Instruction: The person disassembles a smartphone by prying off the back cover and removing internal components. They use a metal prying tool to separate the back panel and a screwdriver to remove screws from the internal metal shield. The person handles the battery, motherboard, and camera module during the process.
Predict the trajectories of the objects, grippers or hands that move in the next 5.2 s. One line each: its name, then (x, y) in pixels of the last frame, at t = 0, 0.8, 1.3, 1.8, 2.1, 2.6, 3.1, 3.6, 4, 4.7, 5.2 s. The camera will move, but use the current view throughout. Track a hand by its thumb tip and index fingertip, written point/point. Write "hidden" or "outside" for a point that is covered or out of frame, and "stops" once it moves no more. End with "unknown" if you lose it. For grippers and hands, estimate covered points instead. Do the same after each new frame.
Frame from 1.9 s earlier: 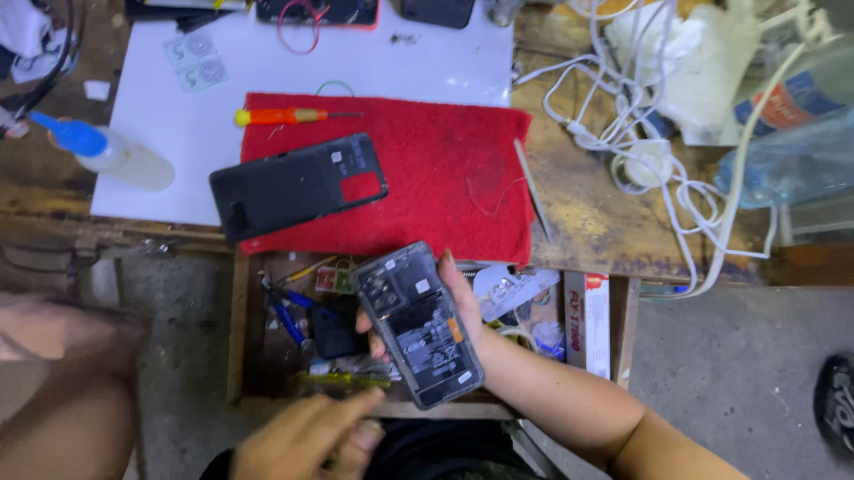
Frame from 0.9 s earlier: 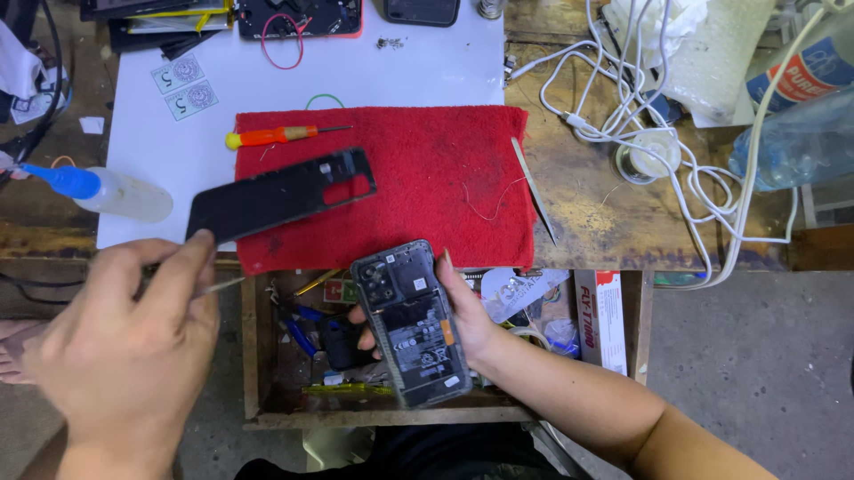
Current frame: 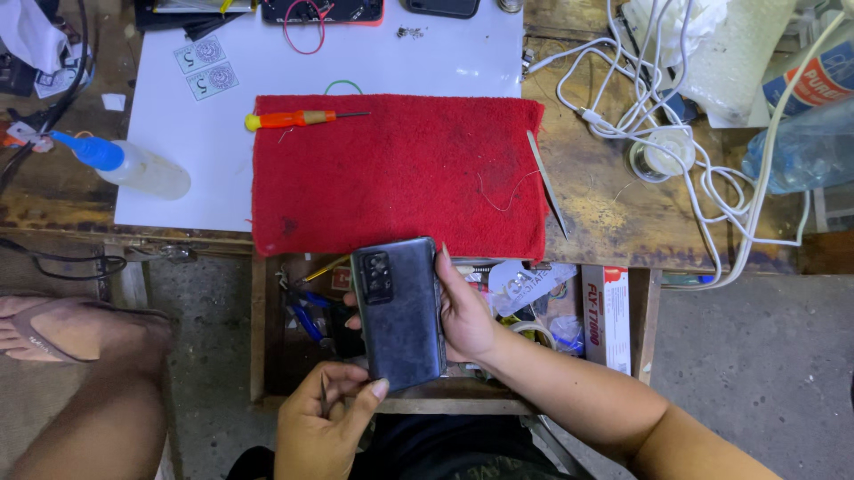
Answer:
dark smartphone: (400, 315) (392, 323) (393, 326) (394, 324) (392, 330) (379, 365) (370, 380) (373, 378) (380, 379) (380, 376) (310, 363)
dark phone back cover: (399, 315) (392, 323) (393, 326) (394, 324) (392, 330) (379, 365) (372, 378) (374, 378) (381, 378) (383, 374) (314, 361)
thin metal prying tool: (324, 396) (328, 399) (327, 399) (332, 401) (331, 403) (269, 389) hidden hidden hidden hidden (197, 396)
left hand: (376, 386)/(365, 378) (380, 395)/(370, 387) (377, 397)/(368, 389) (380, 395)/(374, 387) (381, 401)/(375, 392) (319, 377)/(313, 351) (311, 373)/(318, 362) (309, 375)/(317, 364) (320, 375)/(326, 368) (340, 379)/(340, 368) (244, 365)/(252, 353)
right hand: (447, 246)/(362, 264) (405, 290)/(359, 275) (400, 293)/(358, 277) (403, 295)/(357, 282) (391, 309)/(352, 290) (373, 360)/(344, 346) (363, 369)/(331, 358) (365, 357)/(341, 355) (364, 368)/(348, 363) (366, 341)/(360, 352) (358, 366)/(341, 380)

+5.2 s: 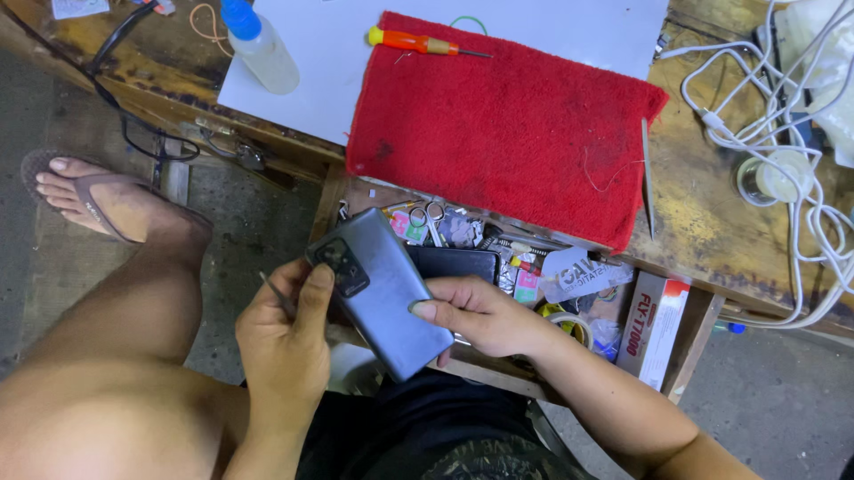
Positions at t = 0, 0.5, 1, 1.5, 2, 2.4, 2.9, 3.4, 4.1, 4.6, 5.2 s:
dark smartphone: (380, 293) (399, 246) (318, 240) (384, 271) (419, 276) (406, 278) (407, 279) (414, 279) (426, 295) (432, 321) (430, 269)
dark phone back cover: (380, 293) (399, 246) (318, 240) hidden hidden hidden hidden hidden hidden hidden hidden
black phone case: (450, 264) (450, 264) (423, 275) (432, 266) (451, 278) (436, 279) (439, 278) (452, 277) (469, 285) (478, 314) (482, 260)
thin metal prying tool: (278, 293) (273, 302) (269, 312) (370, 341) (381, 338) (340, 346) hidden hidden hidden hidden hidden
left hand: (326, 276)/(330, 268) (380, 301)/(372, 294) (316, 300)/(313, 284) (380, 314)/(362, 313) (423, 323)/(377, 279) (400, 360)/(390, 324) (387, 362)/(382, 347) (387, 354)/(373, 326) (365, 325)/(365, 304) (358, 342)/(358, 357) (385, 342)/(395, 341)
right hand: (423, 309)/(400, 318) (447, 269)/(423, 277) (439, 270)/(441, 255) (419, 303)/(406, 256) (440, 277)/(430, 253) (441, 283)/(425, 272) (495, 247)/(458, 259) (512, 251)/(465, 244) (495, 241)/(456, 249) (518, 255)/(453, 249) (491, 286)/(460, 270)

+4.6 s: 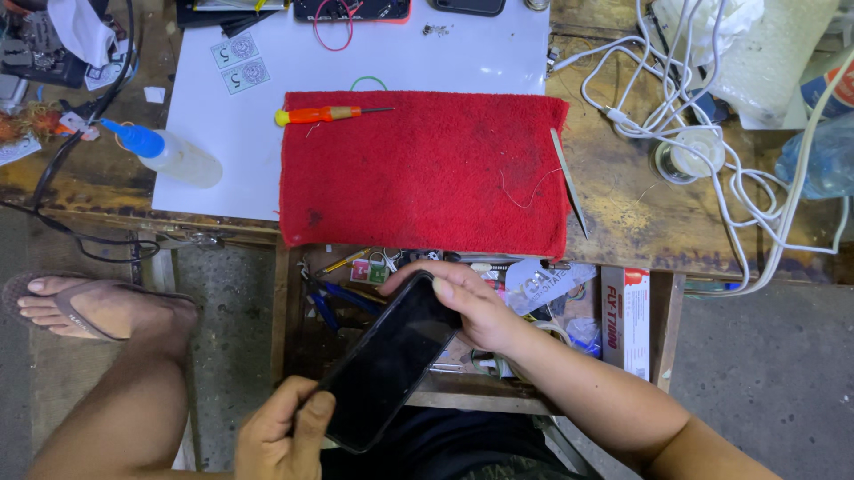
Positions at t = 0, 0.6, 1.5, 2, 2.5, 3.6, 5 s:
dark smartphone: (387, 361) (379, 310) hidden hidden hidden hidden hidden
black phone case: (387, 361) (379, 310) hidden hidden hidden hidden hidden
left hand: (325, 395)/(331, 408) (351, 389)/(363, 385) outside outside unknown
right hand: (442, 286)/(392, 289) (433, 317)/(406, 305) (418, 334)/(379, 309) (410, 340)/(378, 305) (408, 351)/(383, 310) (395, 363)/(375, 317) (393, 366)/(376, 319)

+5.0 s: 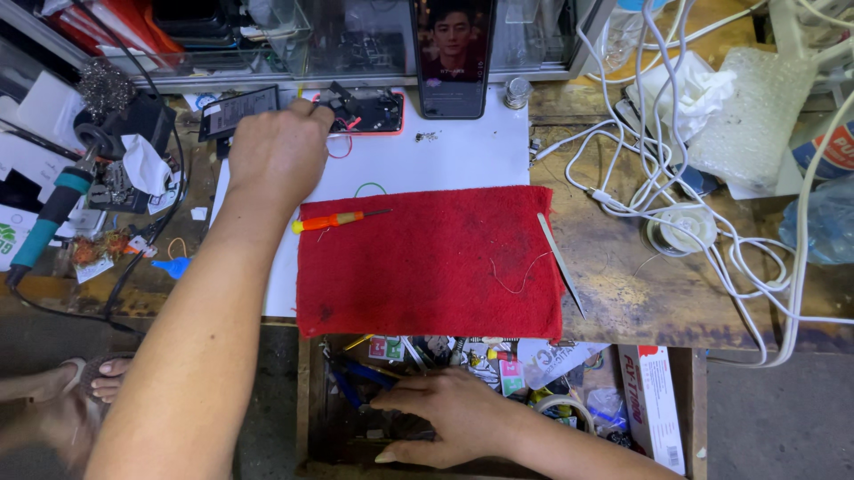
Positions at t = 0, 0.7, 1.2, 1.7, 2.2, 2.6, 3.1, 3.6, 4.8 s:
phone screen assembly: hidden (348, 98) (342, 85) (387, 341) (380, 360) (388, 392) (409, 410) (414, 399) (416, 405)
thin metal prying tool: (300, 95) (270, 92) (239, 90) (336, 423) (301, 410) (309, 413) hidden hidden hidden
left hand: (309, 136)/(319, 126) (305, 102)/(303, 86) (290, 111)/(279, 99) (329, 373)/(328, 368) (339, 394)/(301, 361) (347, 413)/(343, 393) (367, 454)/(367, 440) (366, 438)/(378, 422) (369, 423)/(358, 387)
right hand: (390, 460)/(379, 407) (387, 461)/(377, 406) (391, 447)/(378, 400) (462, 359)/(416, 354) (435, 371)/(420, 374) (429, 381)/(417, 380) (440, 373)/(430, 372) (438, 364)/(431, 362) (426, 378)/(423, 385)

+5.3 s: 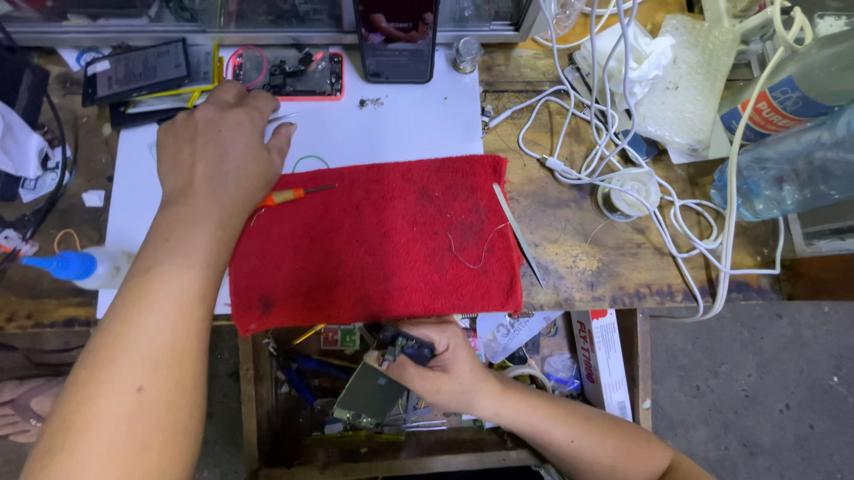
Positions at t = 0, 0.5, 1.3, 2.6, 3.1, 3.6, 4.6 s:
phone screen assembly: (380, 380) (379, 376) (373, 392) (436, 197) (423, 214) (423, 223) (435, 202)
opened pink phone body: (286, 75) (296, 73) (330, 213) (331, 245) (317, 251) (320, 244) (334, 237)
metal shield plate: hidden hidden hidden (338, 235) (318, 244) (311, 250) (312, 239)
thin metal prying tool: (280, 119) (290, 104) (335, 276) (317, 254) hidden hidden (280, 251)
black flex cable component: hidden hidden (336, 195) (340, 226) (325, 210) (309, 194) (309, 194)
left hand: (288, 129)/(269, 114) (279, 111)/(275, 96) (293, 266)/(296, 257) (327, 267)/(309, 244) (296, 265)/(282, 221) (286, 264)/(270, 243) (280, 265)/(272, 247)
right hand: (382, 360)/(393, 371) (384, 359)/(395, 369) (377, 375)/(405, 381) (463, 160)/(453, 143) (477, 178)/(437, 158) (467, 203)/(430, 170) (470, 180)/(449, 147)

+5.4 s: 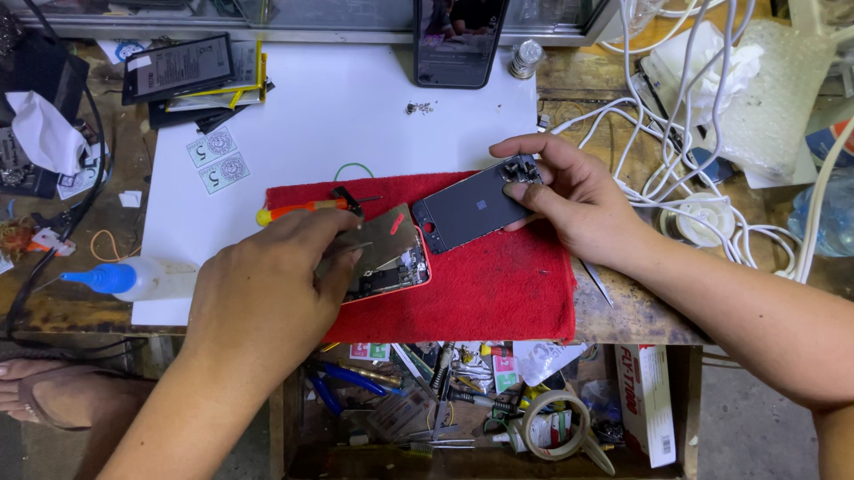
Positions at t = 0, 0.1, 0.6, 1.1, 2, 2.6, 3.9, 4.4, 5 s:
phone screen assembly: (478, 205) (476, 206) (476, 205) (470, 206) (452, 220) (474, 227) (465, 233) (445, 230) (449, 241)
metal shield plate: (376, 240) (374, 239) (388, 237) (386, 260) (401, 255) (457, 239) (464, 241) (447, 234) (450, 245)
thin metal prying tool: (356, 245) (361, 246) (364, 248) (368, 251) (415, 252) (449, 253) hidden (366, 259) hidden
left hand: (353, 260)/(345, 226) (354, 256)/(347, 229) (371, 245)/(366, 233) (377, 270)/(341, 250) (395, 286)/(374, 221) (449, 286)/(445, 207) (460, 288)/(462, 210) (410, 249)/(398, 235) (421, 272)/(407, 240)
right hand: (513, 190)/(496, 153) (514, 192)/(496, 157) (509, 193)/(493, 151) (508, 192)/(489, 149) (522, 223)/(484, 161) (526, 234)/(475, 179) (496, 259)/(464, 185) (503, 239)/(479, 173) (499, 237)/(471, 200)

